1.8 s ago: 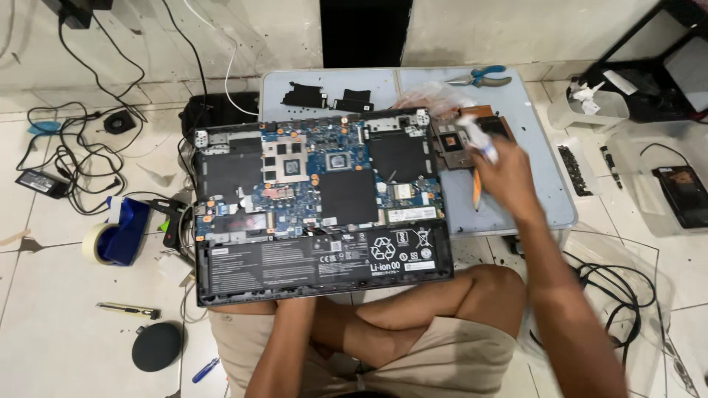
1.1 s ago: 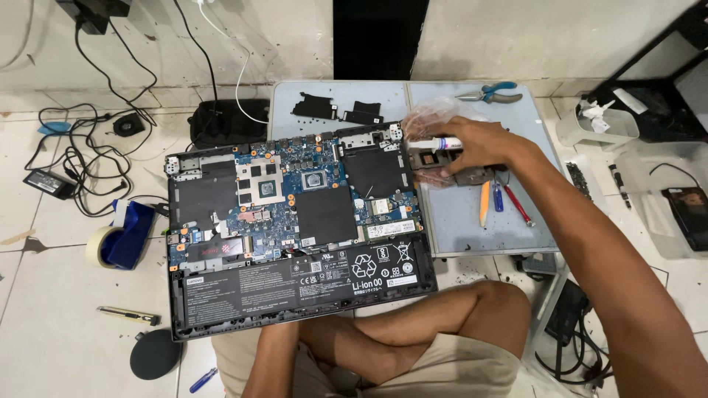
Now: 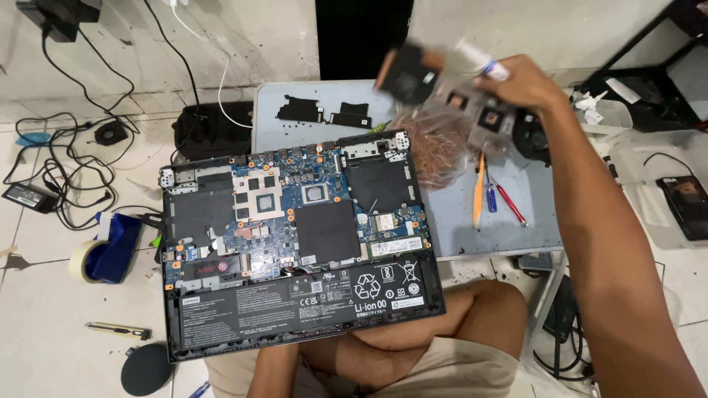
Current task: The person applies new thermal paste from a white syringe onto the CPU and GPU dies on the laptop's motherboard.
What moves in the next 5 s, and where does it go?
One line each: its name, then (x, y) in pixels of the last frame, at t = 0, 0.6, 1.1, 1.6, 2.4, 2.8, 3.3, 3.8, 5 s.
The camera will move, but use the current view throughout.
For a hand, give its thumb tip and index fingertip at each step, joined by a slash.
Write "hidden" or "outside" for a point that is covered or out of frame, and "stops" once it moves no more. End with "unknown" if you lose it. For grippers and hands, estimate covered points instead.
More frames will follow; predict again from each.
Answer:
open laptop with exposed motherboard: (301, 243) (206, 241) (134, 246) (147, 237) (313, 202) (343, 199) (347, 213) (347, 212) (340, 207)
white thermal paste syringe: (485, 62) (495, 92) (415, 138) (435, 158) (483, 209) (479, 189) (463, 201) (461, 206) (423, 211)
dual-fan heatsink assembly: (473, 111) (482, 124) stops
plastic bag of rubber bands: (436, 153) (436, 153) (420, 133) (361, 182) hidden hidden hidden hidden hidden
left hand: (279, 271)/(283, 269) (259, 281)/(258, 293) (238, 299)/(242, 307) (234, 303)/(245, 304) (240, 204)/(268, 198) (216, 206)/(257, 206) (246, 208)/(250, 206) (246, 210)/(245, 204) (379, 254)/(367, 236)
right hand: (478, 90)/(483, 97) (490, 109)/(502, 111) (418, 162)/(422, 138) (348, 255)/(333, 225) (440, 205)/(433, 222) (454, 199)/(453, 211) (452, 215)/(461, 241) (452, 221)/(461, 244) (486, 198)/(413, 203)

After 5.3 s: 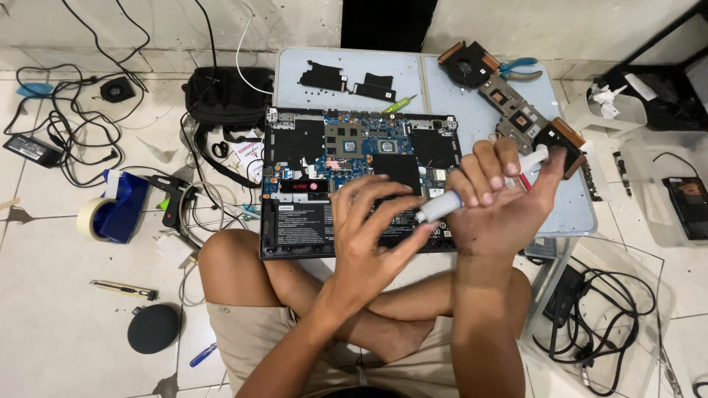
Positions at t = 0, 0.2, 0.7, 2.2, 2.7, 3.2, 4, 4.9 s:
white thermal paste syringe: (485, 185) (485, 188) (499, 147) (380, 107) (378, 107) (378, 107) (369, 108) (443, 101)
left hand: (436, 227)/(423, 207) (435, 228)/(426, 210) (386, 266)/(371, 243) (226, 182)/(241, 156) (225, 182)/(241, 156) (226, 182)/(240, 156) (226, 184)/(238, 158) (210, 198)/(224, 159)
right hand: (563, 155)/(513, 186) (550, 154)/(525, 188) (577, 115)/(546, 154) (393, 64)/(379, 100) (390, 64)/(378, 102) (390, 64)/(379, 101) (376, 69)/(364, 108) (483, 71)/(442, 102)

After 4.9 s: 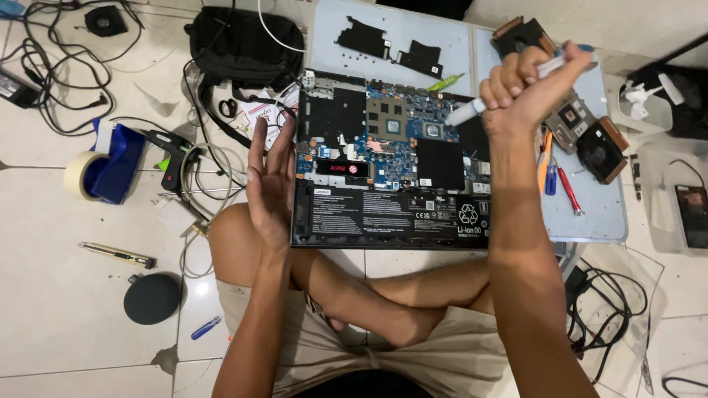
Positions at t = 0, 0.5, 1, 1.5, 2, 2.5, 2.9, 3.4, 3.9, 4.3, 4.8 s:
white thermal paste syringe: (514, 86) (494, 97) (490, 97) (490, 98) (485, 98) (494, 93) (599, 44) (485, 60) (576, 76) stops
dual-fan heatsink assembly: (564, 105) (564, 105) (564, 105) (564, 105) (564, 105) (564, 105) (564, 105) (564, 105) (578, 99) (572, 100) (593, 90)
left hand: (252, 176)/(263, 129) (256, 174)/(264, 129) (257, 173)/(262, 129) (256, 173)/(260, 129) (256, 173)/(259, 130) (257, 172)/(260, 129) (260, 175)/(262, 130) (266, 178)/(269, 134) (264, 176)/(274, 134) (262, 177)/(270, 134) (246, 177)/(229, 122)
right hand: (592, 59)/(531, 91) (542, 55)/(507, 95) (537, 56)/(506, 96) (537, 56)/(504, 96) (533, 54)/(497, 97) (542, 63)/(497, 97) outside (450, 62)/(454, 50) (553, 115)/(579, 105) (546, 115)/(568, 99) (575, 109)/(585, 89)

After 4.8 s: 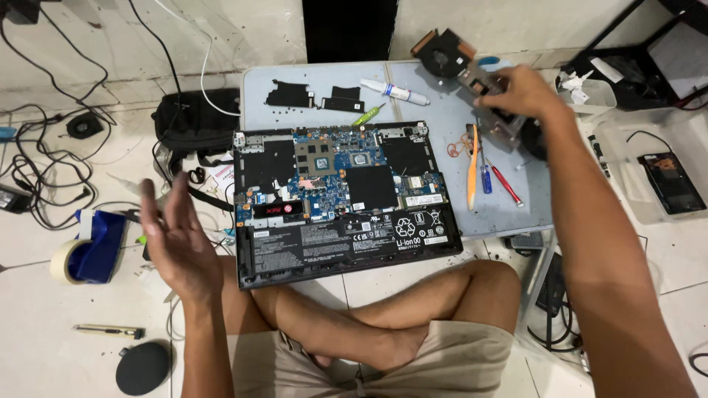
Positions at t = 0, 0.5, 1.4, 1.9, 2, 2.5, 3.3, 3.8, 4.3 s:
dual-fan heatsink assembly: (487, 93) (550, 53) (475, 52) (388, 67) (368, 75) (344, 127) (340, 142) stops
left hand: (155, 232)/(147, 190) (265, 206)/(246, 165) (424, 192)/(388, 48) (360, 176)/(341, 20) (347, 181)/(330, 33) (324, 196)/(330, 101) (319, 197)/(328, 113) stops
right hand: (478, 112)/(485, 93) (566, 20)/(552, 11) (462, 115)/(441, 20) (616, 67)/(562, 61) (596, 79)/(542, 63) (449, 148)/(452, 137) (435, 155)/(438, 150) stops

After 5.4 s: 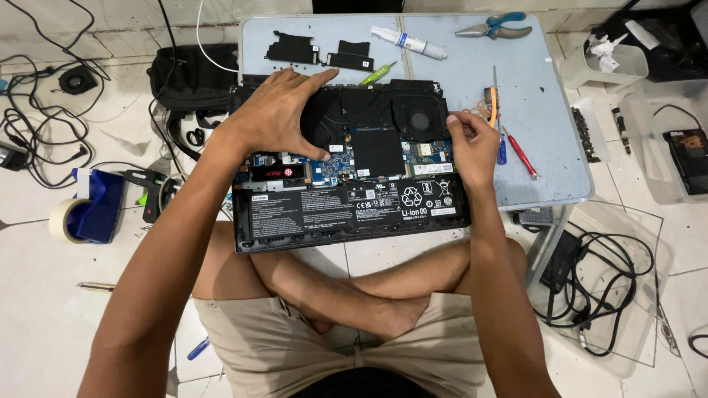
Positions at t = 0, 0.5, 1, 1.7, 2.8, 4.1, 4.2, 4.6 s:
left hand: (328, 170)/(335, 75) (332, 172)/(336, 77) (332, 172)/(336, 80) (334, 172)/(335, 80) (331, 171)/(335, 86) (332, 172)/(333, 87) (332, 172)/(332, 88) (330, 173)/(328, 91)
right hand: (452, 124)/(448, 120) (453, 124)/(450, 120) (453, 123)/(450, 119) (453, 124)/(450, 119) (381, 130)/(374, 95) (368, 137)/(366, 100) stops

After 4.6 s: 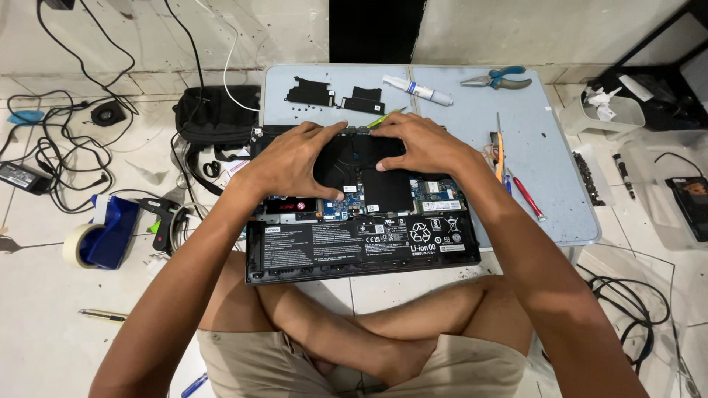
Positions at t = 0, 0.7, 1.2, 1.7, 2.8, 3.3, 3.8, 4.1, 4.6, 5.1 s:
black metal shield plate: (310, 93) (310, 93) (310, 93) (310, 93) (310, 93) (310, 93) (305, 90) (304, 92) (302, 83) (295, 162)
left hand: (341, 208)/(343, 132) (341, 208)/(342, 134) (272, 124)/(261, 99) (255, 166)/(246, 146) (265, 174)/(250, 160) (268, 175)/(255, 155) (241, 170)/(232, 148) (238, 165)/(228, 142) (236, 160)/(227, 137) (234, 175)/(240, 159)
right hand: (377, 174)/(375, 142) (378, 174)/(375, 143) (378, 172)/(375, 142) (393, 163)/(390, 138) (472, 172)/(471, 166) (439, 137)/(441, 133) (313, 110)/(323, 83) (317, 116)/(319, 88) (316, 110)/(315, 78) (315, 195)/(306, 153)

